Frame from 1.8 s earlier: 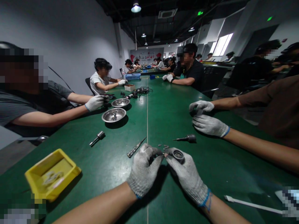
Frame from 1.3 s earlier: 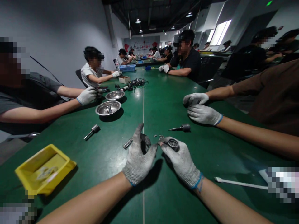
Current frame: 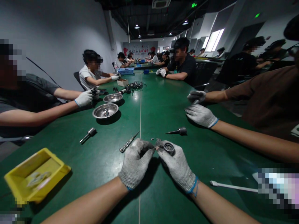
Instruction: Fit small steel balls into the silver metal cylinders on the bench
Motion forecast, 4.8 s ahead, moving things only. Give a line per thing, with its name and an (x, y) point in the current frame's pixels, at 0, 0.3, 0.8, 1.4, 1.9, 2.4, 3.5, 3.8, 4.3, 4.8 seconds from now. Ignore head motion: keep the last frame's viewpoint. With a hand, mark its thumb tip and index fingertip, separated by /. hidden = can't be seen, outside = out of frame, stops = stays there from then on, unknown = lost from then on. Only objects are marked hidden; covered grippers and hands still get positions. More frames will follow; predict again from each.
left hand: (150, 148)/(153, 149) (151, 148)/(156, 145) (152, 151)/(151, 135) (155, 162)/(163, 143) (150, 147)/(154, 142) (151, 148)/(155, 148) (150, 148)/(154, 150) (149, 148)/(152, 149) (150, 148)/(153, 152) (150, 149)/(155, 150)
right hand: (156, 148)/(155, 151) (156, 148)/(155, 151) (157, 146)/(155, 147) (156, 144)/(154, 144) (155, 145)/(153, 146) (154, 147)/(154, 151) stops

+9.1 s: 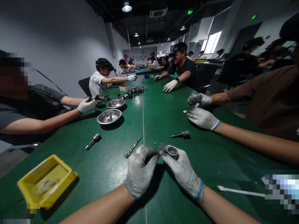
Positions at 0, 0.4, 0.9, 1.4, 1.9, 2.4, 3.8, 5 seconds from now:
silver metal cylinder: (172, 152) (173, 153) (173, 153) (173, 153) (173, 154) (170, 155) (166, 159) (165, 161)
left hand: (155, 154)/(159, 156) (156, 155)/(160, 155) (155, 154)/(159, 154) (157, 154)/(160, 155) (154, 153)/(157, 154) (156, 153)/(160, 154) (159, 156)/(165, 157) (161, 159)/(167, 161)
right hand: (160, 152)/(160, 158) (160, 153)/(160, 157) (161, 153)/(160, 156) (160, 153)/(160, 157) (161, 154)/(160, 157) (161, 157)/(159, 156) (158, 159)/(158, 162) (157, 162)/(154, 162)

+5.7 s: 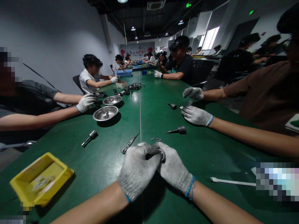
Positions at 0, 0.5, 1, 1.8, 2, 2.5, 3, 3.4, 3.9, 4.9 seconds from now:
silver metal cylinder: (161, 155) (160, 155) (163, 152) (174, 144) (170, 147) (167, 147) stops
left hand: (157, 154)/(162, 159) (156, 153)/(162, 156) (146, 144)/(149, 141) (150, 140)/(152, 142) (147, 147)/(150, 150) (146, 150)/(150, 151) (148, 152)/(153, 151) (148, 152)/(152, 152) stops
right hand: (154, 156)/(150, 155) (154, 156)/(151, 156) (154, 150)/(153, 151) (162, 141)/(162, 142) (157, 144)/(157, 143) unknown

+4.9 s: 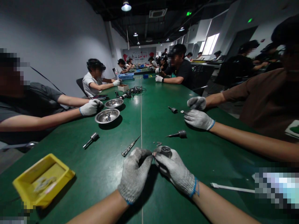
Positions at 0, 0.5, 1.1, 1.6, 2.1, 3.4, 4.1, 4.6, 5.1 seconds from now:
left hand: (149, 156)/(152, 157) (149, 155)/(152, 157) (149, 155)/(152, 158) (149, 156)/(153, 157) (149, 155)/(152, 157) (149, 156)/(152, 160) (149, 156)/(151, 160) (148, 156)/(151, 160) (143, 157)/(131, 137)

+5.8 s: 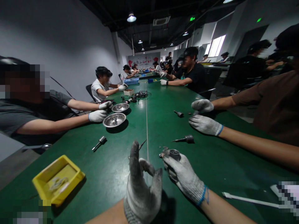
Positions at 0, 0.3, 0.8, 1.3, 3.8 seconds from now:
left hand: (154, 168)/(134, 149) (152, 165)/(137, 142) (155, 166)/(136, 141) (153, 161)/(136, 137) (154, 160)/(158, 159)

